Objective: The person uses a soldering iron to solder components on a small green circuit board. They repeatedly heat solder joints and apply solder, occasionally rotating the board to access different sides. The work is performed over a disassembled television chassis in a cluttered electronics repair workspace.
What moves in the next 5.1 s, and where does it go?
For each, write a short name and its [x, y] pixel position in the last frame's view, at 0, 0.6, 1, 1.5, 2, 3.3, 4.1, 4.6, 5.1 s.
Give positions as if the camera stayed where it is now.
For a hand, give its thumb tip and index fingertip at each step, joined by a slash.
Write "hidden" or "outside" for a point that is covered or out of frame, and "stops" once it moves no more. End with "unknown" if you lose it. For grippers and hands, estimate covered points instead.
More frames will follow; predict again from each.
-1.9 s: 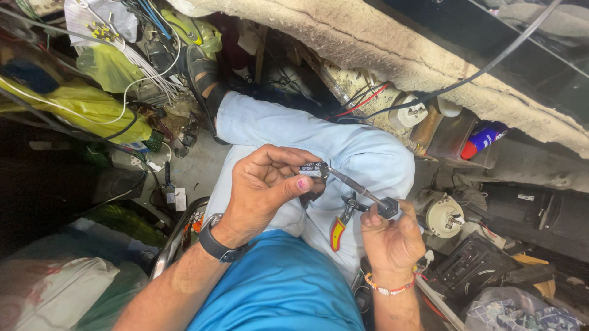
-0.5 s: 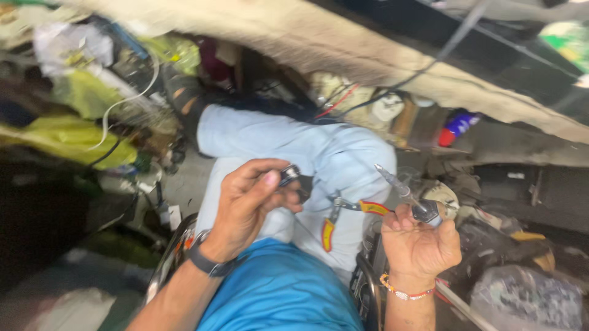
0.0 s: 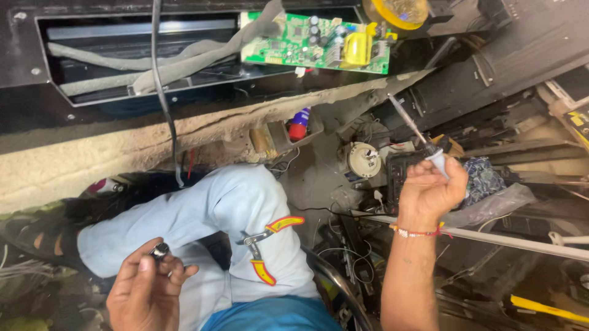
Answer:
soldering iron with pale blue handle: [433, 153] [387, 100] hidden hidden hidden hidden hidden hidden hidden
black cylindrical capacitor: [159, 251] [182, 260] [204, 250] [224, 254] [228, 256] [171, 181] [383, 16] outside outside
small green circuit board: [316, 42] [316, 42] [316, 42] [316, 42] [316, 42] [316, 42] [359, 47] [339, 21] [376, 24]
left hand: [143, 263]/[158, 245] [173, 268]/[189, 249] [200, 260]/[208, 239] [225, 263]/[231, 242] [228, 262]/[234, 243] [160, 193]/[137, 141] [365, 39]/outside outside outside
right hand: [457, 161]/[445, 159] [405, 112]/[391, 111] [285, 215]/[283, 207] [238, 248]/[236, 237] [240, 250]/[242, 240] [390, 97]/[408, 79] [407, 73]/[402, 53] [370, 56]/[384, 16] [375, 52]/outside

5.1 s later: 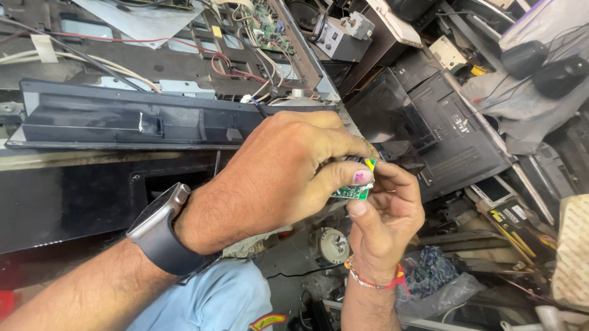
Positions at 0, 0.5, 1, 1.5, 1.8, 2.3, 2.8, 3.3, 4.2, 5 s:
soldering iron with pale blue handle: hidden [347, 219] [347, 219] [347, 219] [347, 219] [347, 219] [347, 219] [347, 219] [405, 265] [382, 213]
black cylindrical capacitor: [357, 161] [343, 148] [343, 142] [346, 143] [344, 143] [345, 148] [347, 153] [342, 142] [302, 110] [298, 107]
small green circuit board: [354, 184] [358, 167] [365, 165] [369, 165] [368, 166] [372, 166] [354, 164] [331, 156] [286, 137] [281, 137]
left hand: [359, 174]/[367, 156] [342, 159]/[343, 137] [349, 155]/[352, 139] [346, 155]/[351, 142] [344, 152]/[354, 144] [342, 162]/[355, 134] [337, 189]/[357, 124] [328, 182]/[347, 111] [299, 148]/[298, 82] [298, 147]/[296, 80]
right hand: [355, 201]/[379, 165] [362, 186]/[384, 140] [366, 185]/[389, 136] [371, 185]/[392, 138] [369, 187]/[391, 140] [370, 184]/[390, 138] [357, 179]/[380, 136] [396, 232]/[373, 223] [416, 265]/[407, 265] [372, 230]/[377, 216]

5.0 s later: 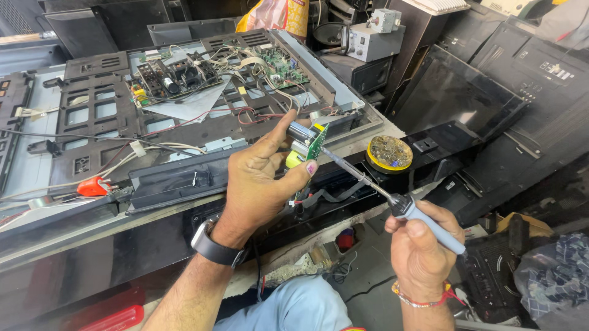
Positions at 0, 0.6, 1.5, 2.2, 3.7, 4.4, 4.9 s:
soldering iron with pale blue handle: [401, 205] [399, 204] [401, 204] [406, 206] [411, 221] [428, 215] [422, 215]
black cylindrical capacitor: [302, 131] [301, 132] [303, 132] [306, 137] [311, 142] [343, 158] [347, 160]
small green circuit board: [306, 158] [307, 158] [309, 159] [311, 161] [312, 163] [342, 169] [349, 168]
left hand: [311, 165]/[294, 111] [313, 164]/[295, 110] [313, 167]/[297, 111] [314, 168]/[297, 112] [318, 171]/[302, 115] [342, 187]/[327, 126] [347, 189]/[334, 140]
right hand: [418, 224]/[422, 209] [417, 223]/[420, 207] [419, 222]/[422, 206] [428, 223]/[426, 208] [424, 246]/[439, 229] [487, 232]/[474, 213] [507, 234]/[487, 220]

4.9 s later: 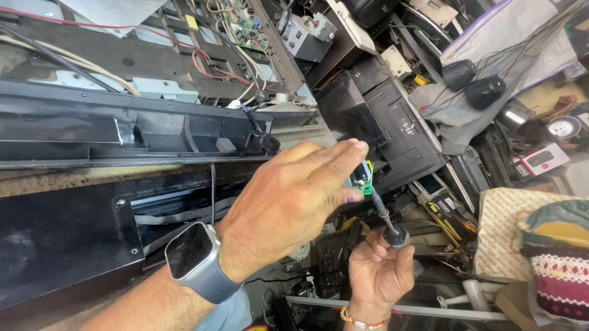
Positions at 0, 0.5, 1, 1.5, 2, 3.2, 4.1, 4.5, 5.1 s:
soldering iron with pale blue handle: [396, 236] [399, 234] [393, 232] [388, 232] [385, 231] [377, 231] [394, 142] [410, 143] [389, 70]
black cylindrical capacitor: [361, 172] [362, 169] [360, 172] [367, 179] [369, 178] [342, 159] [353, 169] [354, 167] [345, 124]
small green circuit board: [362, 181] [355, 183] [355, 182] [360, 191] [363, 192] [333, 174] [342, 181] [343, 180] [338, 134]
left hand: [345, 200]/[358, 147] [348, 182]/[366, 146] [356, 202]/[369, 147] [363, 214]/[376, 158] [363, 210]/[376, 155] [338, 194]/[346, 136] [347, 203]/[363, 143] [347, 200]/[368, 135] [345, 167]/[346, 88]
right hand: [413, 251]/[401, 238] [418, 248]/[403, 236] [412, 244]/[394, 232] [403, 241]/[383, 228] [401, 241]/[378, 236] [398, 249]/[379, 233] [356, 199]/[400, 153] [355, 191]/[422, 154] [361, 147]/[401, 79]

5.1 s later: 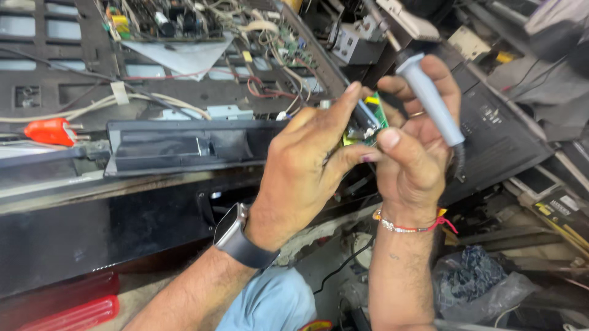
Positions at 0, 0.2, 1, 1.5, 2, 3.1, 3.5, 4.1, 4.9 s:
soldering iron with pale blue handle: [408, 61] [398, 58] [391, 68] [388, 66] [384, 66] [405, 96] [413, 112] [403, 103] [398, 101]
black cylindrical capacitor: [364, 117] [370, 120] [359, 121] [355, 118] [353, 118] [355, 127] [360, 138] [368, 134] [329, 120]
small green circuit board: [364, 127] [362, 146] [351, 153] [348, 151] [344, 151] [345, 156] [350, 162] [366, 143] [332, 137]
left hand: [372, 156]/[358, 86] [363, 136]/[364, 88] [350, 132]/[357, 102] [342, 127]/[351, 103] [334, 126]/[347, 100] [339, 135]/[347, 113] [342, 142]/[350, 123] [364, 157]/[360, 120] [342, 145]/[318, 98]
right hand: [386, 136]/[426, 66] [388, 131]/[416, 62] [385, 138]/[410, 70] [378, 134]/[405, 68] [374, 135]/[401, 71] [374, 163]/[416, 103] [364, 172]/[420, 123] [364, 162]/[413, 112] [333, 157]/[397, 118]

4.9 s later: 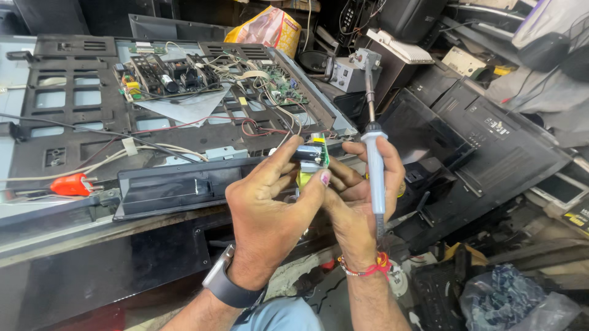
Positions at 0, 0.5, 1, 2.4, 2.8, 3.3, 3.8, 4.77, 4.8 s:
soldering iron with pale blue handle: [373, 131] [401, 208] [387, 219] [374, 229] [378, 225] [427, 212] [443, 210] [447, 221] [447, 220]
black cylindrical capacitor: [308, 154] [294, 151] [291, 151] [294, 151] [295, 152] [344, 160] [358, 167] [360, 180] [360, 180]
small green circuit board: [315, 168] [308, 186] [308, 185] [309, 186] [310, 186] [345, 172] [361, 178] [360, 190] [360, 189]
left hand: [323, 175]/[297, 135] [307, 174]/[283, 134] [303, 173]/[282, 132] [305, 173]/[286, 131] [307, 174]/[287, 131] [346, 183]/[335, 142] [352, 178]/[349, 150] [352, 193]/[352, 171] [351, 193]/[351, 171]
right hand: [319, 186]/[376, 145] [423, 243]/[416, 212] [411, 235]/[401, 220] [386, 253]/[392, 231] [393, 247]/[395, 226] [452, 228]/[441, 209] [469, 222]/[457, 202] [470, 233]/[459, 213] [469, 233]/[458, 213]

